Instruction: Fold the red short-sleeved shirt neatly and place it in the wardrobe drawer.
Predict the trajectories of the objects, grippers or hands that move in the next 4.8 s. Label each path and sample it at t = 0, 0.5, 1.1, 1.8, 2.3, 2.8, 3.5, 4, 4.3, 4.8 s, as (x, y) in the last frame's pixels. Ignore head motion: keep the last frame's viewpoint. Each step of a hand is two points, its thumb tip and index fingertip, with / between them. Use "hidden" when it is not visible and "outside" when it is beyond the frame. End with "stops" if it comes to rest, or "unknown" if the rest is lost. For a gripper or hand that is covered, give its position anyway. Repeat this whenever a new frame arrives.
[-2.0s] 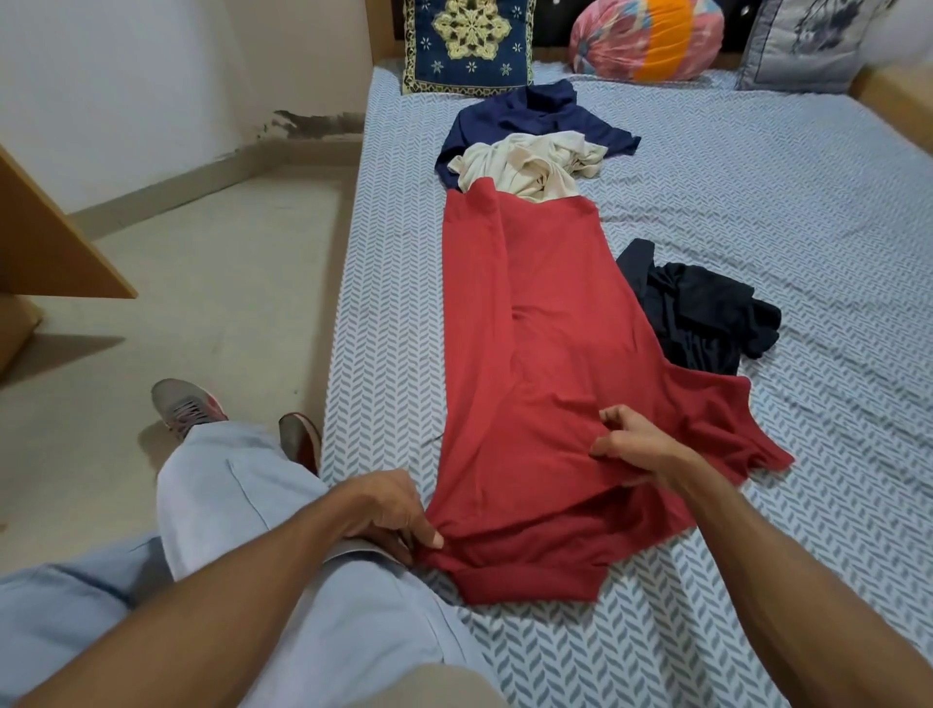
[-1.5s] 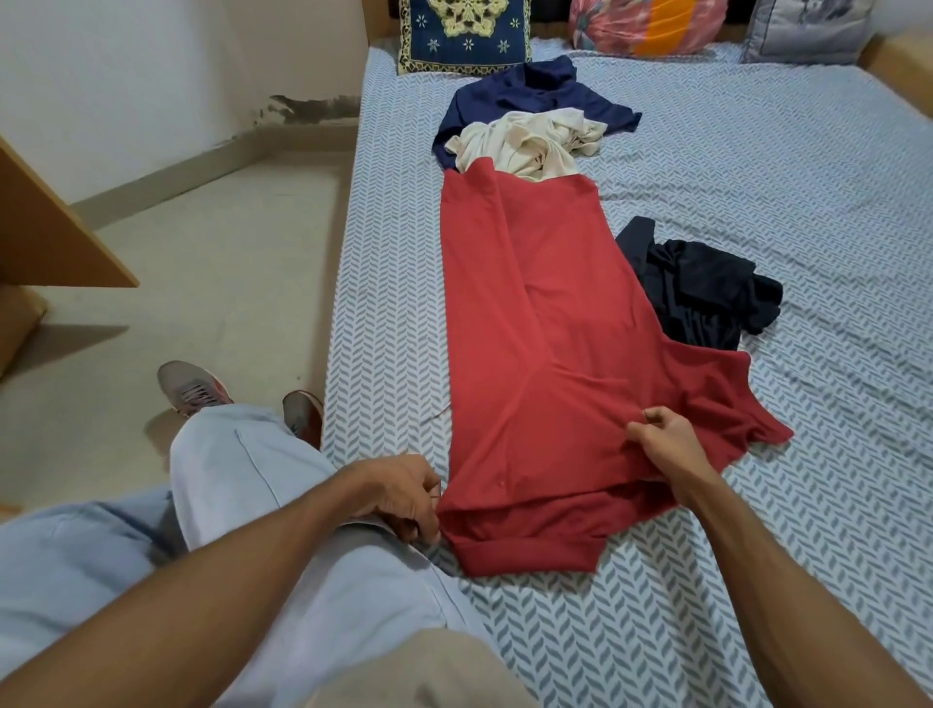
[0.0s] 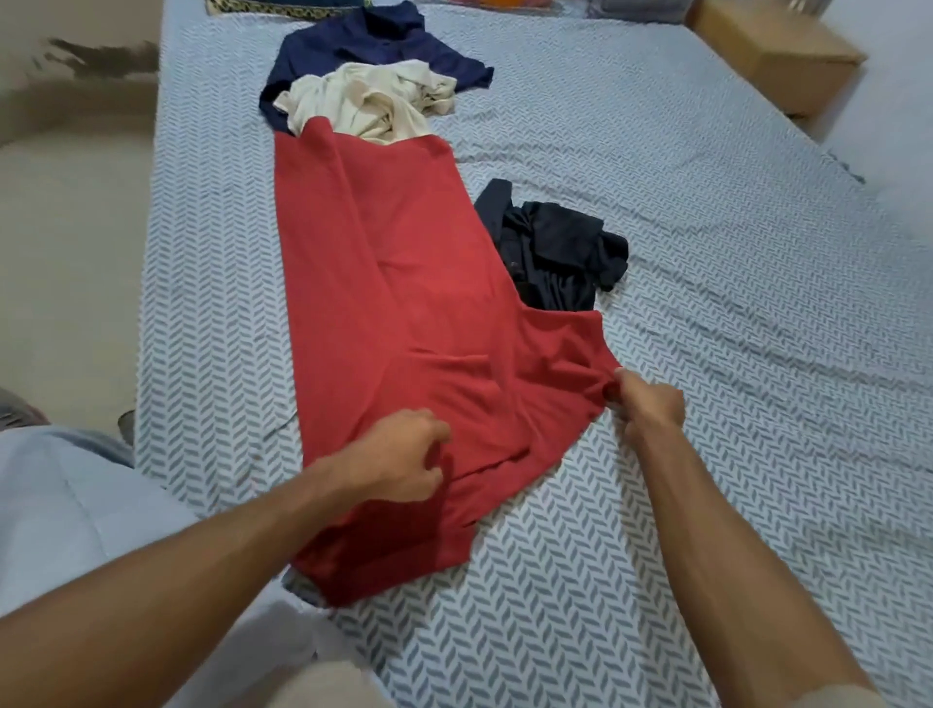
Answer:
red polo shirt: (423, 347) (414, 332) (384, 334) (380, 336) (391, 316) (395, 310) (374, 290) (372, 316) (357, 309) (367, 346)
left hand: (435, 475)/(430, 465) (494, 449)/(494, 426) (387, 348)/(385, 369) (364, 426)/(352, 391) (397, 347)/(391, 336) (410, 334)/(399, 344) (402, 335)/(395, 342) (396, 372)/(392, 367) (380, 368)/(370, 351) (367, 449)/(333, 408)
right hand: (609, 367)/(620, 393) (625, 339)/(627, 340) (382, 451)/(381, 409) (500, 476)/(491, 456) (431, 264)/(434, 271) (448, 201)/(459, 207) (343, 199)/(342, 170) (394, 289)/(401, 273) (399, 294)/(402, 267) (420, 452)/(425, 383)

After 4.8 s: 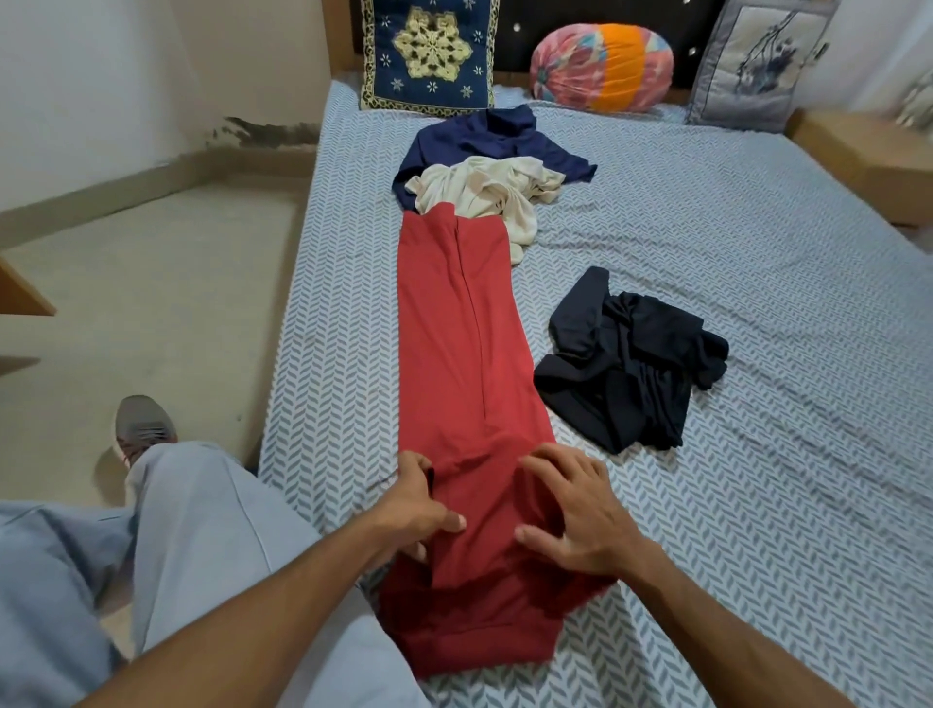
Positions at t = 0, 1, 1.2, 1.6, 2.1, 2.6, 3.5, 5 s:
red polo shirt: (474, 416) (475, 417) (473, 409) (471, 387) (471, 374) (473, 363) (469, 345) (476, 411)
left hand: (463, 517)/(433, 469) (427, 493)/(417, 466) (436, 423)/(437, 413) (436, 319)/(435, 295) (437, 303)/(437, 279) (400, 246)/(395, 234) (419, 229)/(416, 216) (412, 303)/(409, 300)
right hand: (514, 530)/(522, 459) (555, 500)/(574, 511) (513, 392)/(514, 393) (471, 258)/(472, 262) (470, 210)/(477, 213) (500, 234)/(508, 245) (506, 223)/(507, 216) (505, 307)/(512, 303)

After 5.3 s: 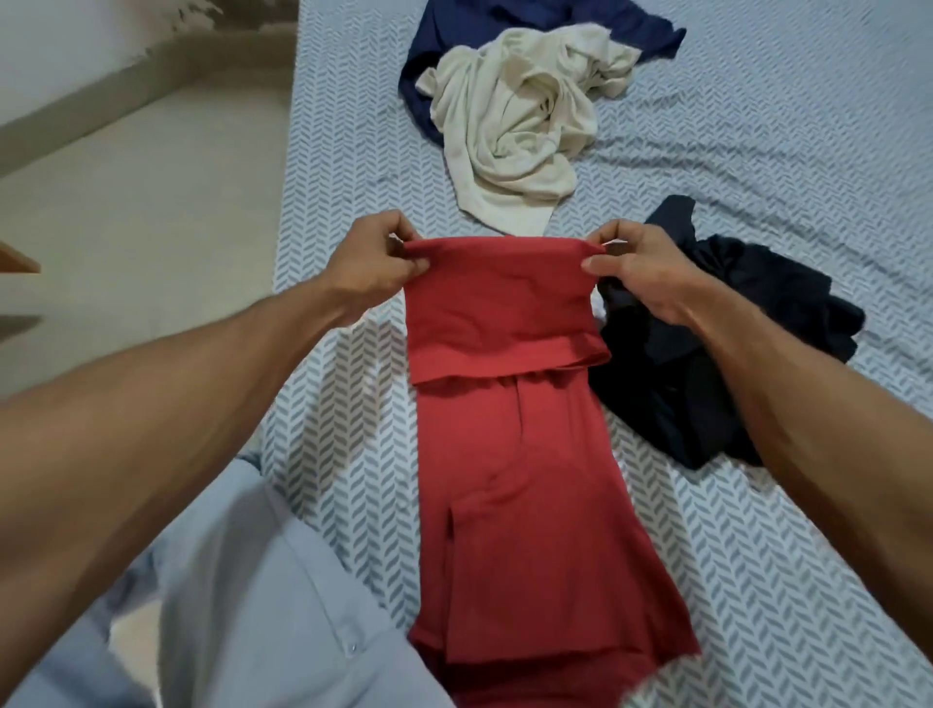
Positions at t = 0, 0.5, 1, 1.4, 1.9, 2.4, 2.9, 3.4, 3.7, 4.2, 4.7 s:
red polo shirt: (518, 438) (550, 613) (537, 605) (536, 579) (535, 582) (514, 448) (474, 360) (459, 490) (460, 503) (464, 485) (468, 476)
left hand: (418, 270)/(416, 255) (411, 579)/(443, 581) (454, 691)/(448, 654) (452, 460)/(428, 467) (496, 504)/(431, 499) (443, 458)/(440, 410) (362, 398)/(351, 360) (339, 596)/(391, 545) (352, 567)/(385, 545) (347, 409)/(349, 405) (347, 404)/(342, 396)
right hand: (586, 274)/(589, 258) (693, 585)/(681, 558) (619, 680)/(640, 663) (592, 443)/(611, 456) (561, 538)/(575, 498) (593, 465)/(571, 400) (545, 416)/(557, 366) (544, 583)/(530, 535) (529, 615)/(542, 577) (519, 444)/(546, 423) (357, 502)/(398, 489)

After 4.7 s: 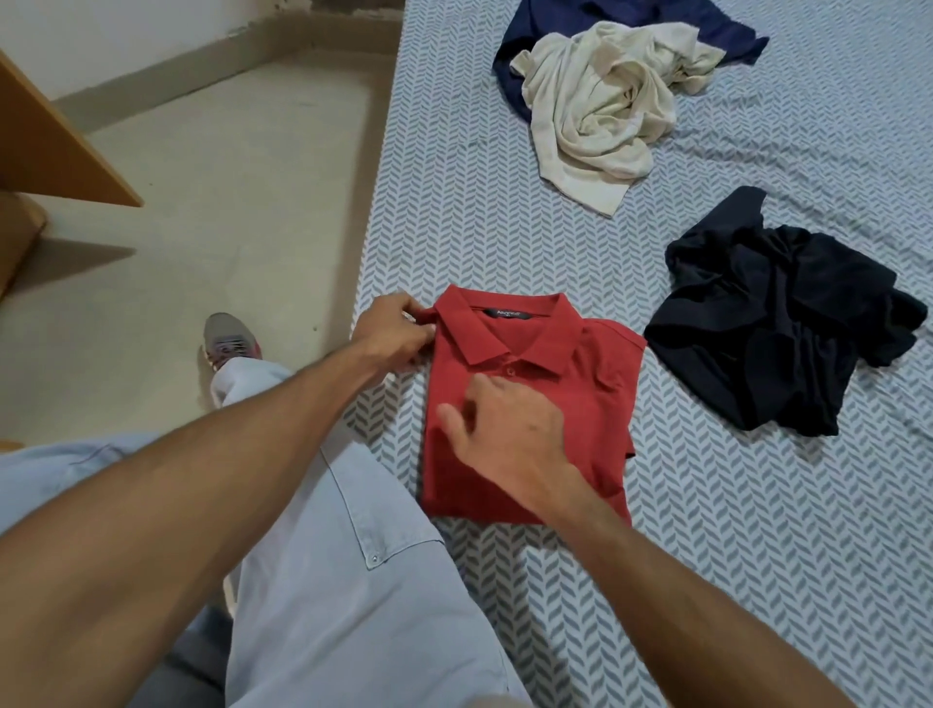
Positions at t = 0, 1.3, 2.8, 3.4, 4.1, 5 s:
red polo shirt: (532, 409) (530, 408) (528, 416) (429, 296) (14, 229) hidden
left hand: (432, 330)/(427, 322) (450, 393)/(457, 393) (484, 364)/(466, 357) (330, 261)/(313, 173) outside unknown
right hand: (444, 404)/(476, 402) (480, 405)/(487, 426) (575, 387)/(585, 374) (515, 255)/(506, 220) (53, 158)/(78, 136) unknown

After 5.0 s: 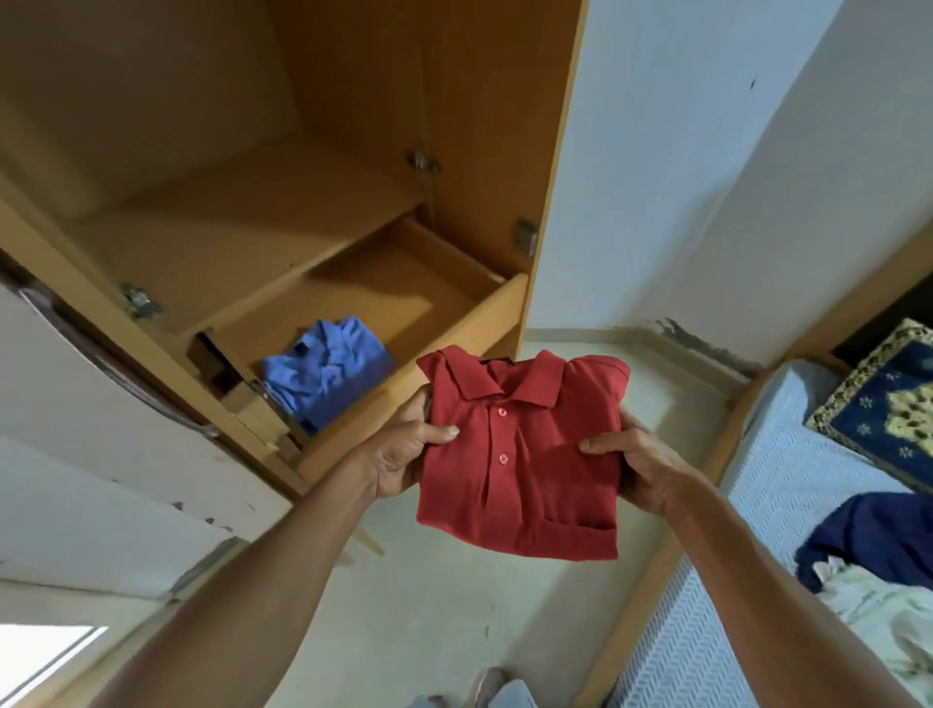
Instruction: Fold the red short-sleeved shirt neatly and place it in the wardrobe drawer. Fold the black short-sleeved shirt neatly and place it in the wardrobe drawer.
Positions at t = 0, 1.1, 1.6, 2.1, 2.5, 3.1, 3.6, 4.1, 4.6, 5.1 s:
red polo shirt: (520, 455) (347, 325) (335, 360) (339, 357) (335, 366) (329, 365) (329, 365) hidden hidden hidden
left hand: (464, 438)/(464, 393) (302, 343)/(263, 328) (315, 386)/(259, 382) (320, 383)/(279, 366) (305, 367)/(257, 362) (352, 333)/(344, 318) (534, 377)/(541, 354) (718, 666)/(736, 671) outside outside
right hand: (578, 458)/(569, 404) (377, 306)/(352, 291) (371, 348)/(352, 335) (371, 343)/(350, 313) (369, 361)/(337, 336) (415, 313)/(411, 312) (608, 432)/(600, 426) outside outside outside

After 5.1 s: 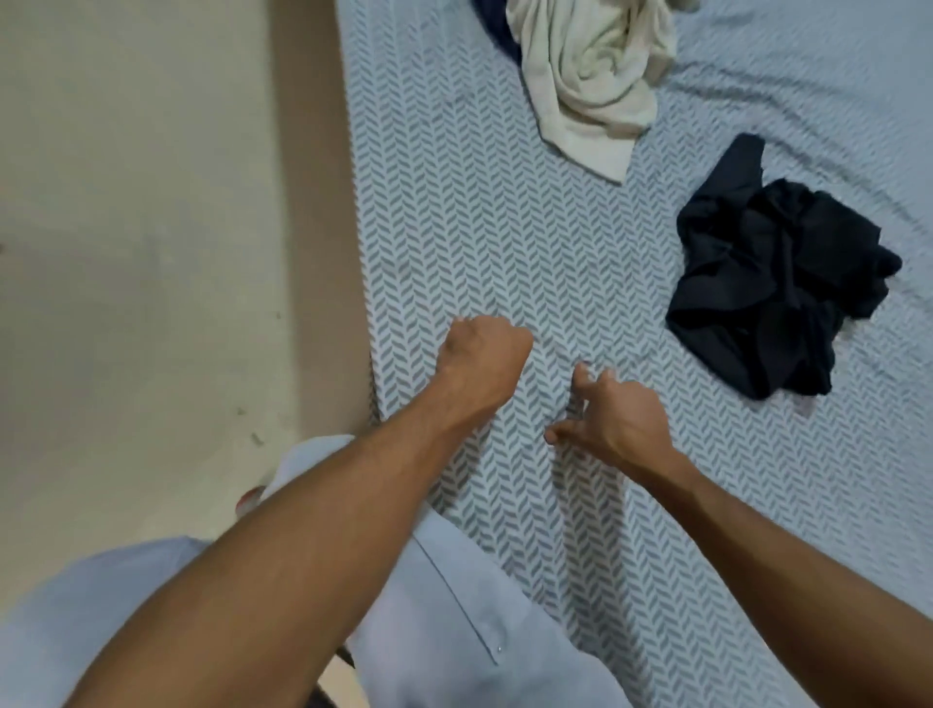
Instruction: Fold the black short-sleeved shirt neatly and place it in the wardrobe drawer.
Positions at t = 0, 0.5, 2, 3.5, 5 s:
black polo shirt: (777, 274) (777, 274) (729, 155) (798, 104) outside
left hand: (489, 354)/(500, 346) (582, 425)/(560, 382) unknown
right hand: (544, 428)/(581, 360) (722, 378)/(750, 330) unknown

